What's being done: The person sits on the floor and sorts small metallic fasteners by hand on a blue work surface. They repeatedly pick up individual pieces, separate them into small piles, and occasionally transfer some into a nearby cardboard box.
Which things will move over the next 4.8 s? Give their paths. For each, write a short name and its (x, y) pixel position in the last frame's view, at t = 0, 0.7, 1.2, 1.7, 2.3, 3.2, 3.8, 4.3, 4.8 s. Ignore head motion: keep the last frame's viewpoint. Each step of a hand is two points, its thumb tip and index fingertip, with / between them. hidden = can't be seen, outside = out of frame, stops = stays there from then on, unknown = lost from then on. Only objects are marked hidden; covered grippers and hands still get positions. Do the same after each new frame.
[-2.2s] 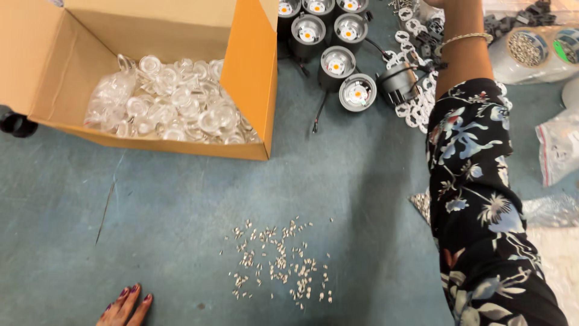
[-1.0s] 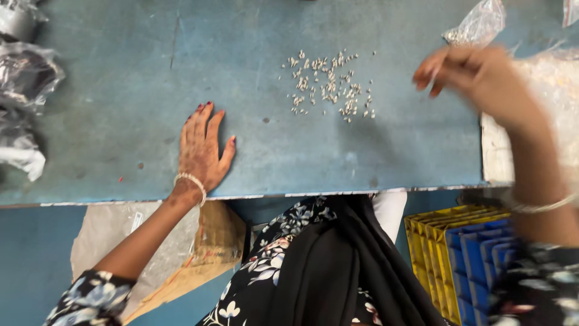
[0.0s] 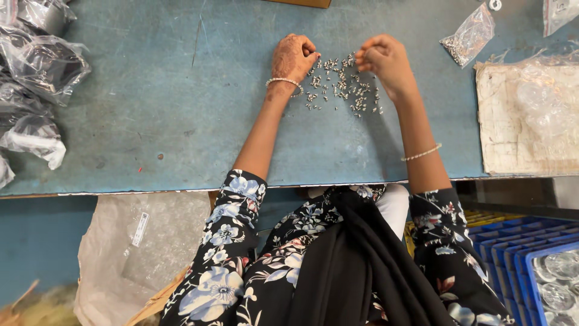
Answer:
left hand: (318, 55)/(310, 51) (313, 57)/(309, 53) (317, 43)/(315, 44) (313, 45)/(317, 55) (315, 80)/(313, 80) (310, 57)/(305, 51) (320, 47)/(320, 55) (329, 60)/(334, 63) (328, 56)/(331, 67)
right hand: (363, 53)/(362, 51) (324, 54)/(323, 52) (327, 49)/(329, 47) (350, 77)/(347, 73) (348, 94)/(351, 91) (317, 75)/(315, 66) (381, 62)/(378, 59) (374, 95)/(373, 94) (386, 90)/(383, 88)

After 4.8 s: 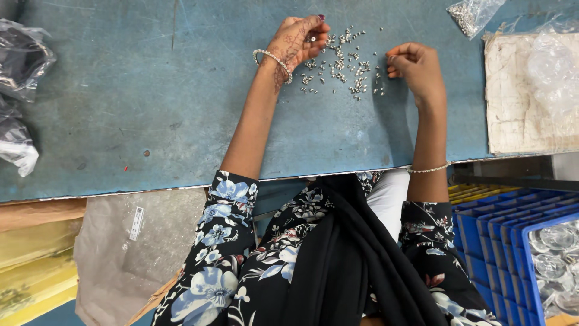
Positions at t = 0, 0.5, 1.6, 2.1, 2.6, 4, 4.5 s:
handful of small silver screws: (313, 39) hidden hidden hidden (351, 65) (325, 56) (325, 54)
left hand: (324, 19)/(328, 32) (341, 48)/(337, 50) (360, 67)/(357, 64) (363, 63)/(361, 59) (345, 44)/(357, 50) (324, 30)/(319, 45) (323, 26)/(318, 42)
right hand: (391, 59)/(388, 57) (388, 60)/(385, 58) (379, 61)/(378, 60) (377, 80)/(379, 78) (368, 57)/(364, 49) (382, 86)/(380, 82) (368, 90)/(370, 88)

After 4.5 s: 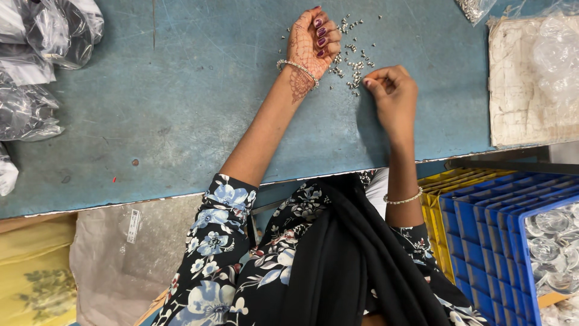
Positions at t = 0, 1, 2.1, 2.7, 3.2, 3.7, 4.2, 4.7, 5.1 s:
handful of small silver screws: (385, 84) (392, 78) (378, 51) (366, 44) (365, 33) (363, 16) (357, 19) (346, 26) (335, 28)
left hand: (319, 6)/(314, 26) (317, 4)/(312, 24) (312, 0)/(309, 20) outside/(296, 15) outside/(296, 12) outside/(292, 8) outside/(285, 2) outside/(276, 0) outside
right hand: (369, 80)/(371, 77) (378, 73)/(381, 73) (374, 40)/(373, 38) (361, 34)/(359, 35) (351, 40)/(353, 36) (349, 23)/(345, 18) (353, 15)/(348, 15) (331, 33)/(337, 30) (322, 38)/(321, 34)

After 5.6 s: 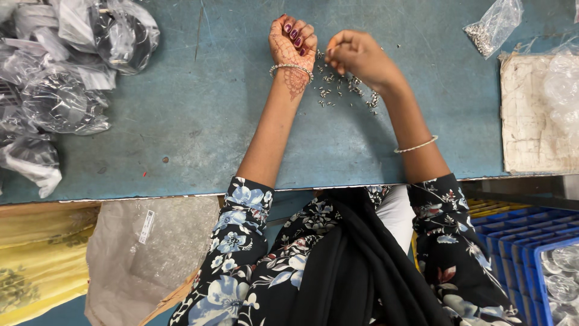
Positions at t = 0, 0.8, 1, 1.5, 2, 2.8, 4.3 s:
handful of small silver screws: (338, 56) (345, 49) (339, 49) hidden hidden (342, 55) (343, 74)
left hand: (285, 13)/(286, 30) (285, 11)/(286, 29) (286, 11)/(287, 29) (286, 11)/(286, 29) (285, 11)/(286, 30) (284, 8)/(285, 26) (291, 26)/(290, 38)
right hand: (330, 55)/(329, 53) (330, 57)/(332, 53) (327, 57)/(329, 53) (332, 45)/(329, 45) (327, 43)/(329, 44) (337, 48)/(335, 48) (334, 75)/(322, 72)

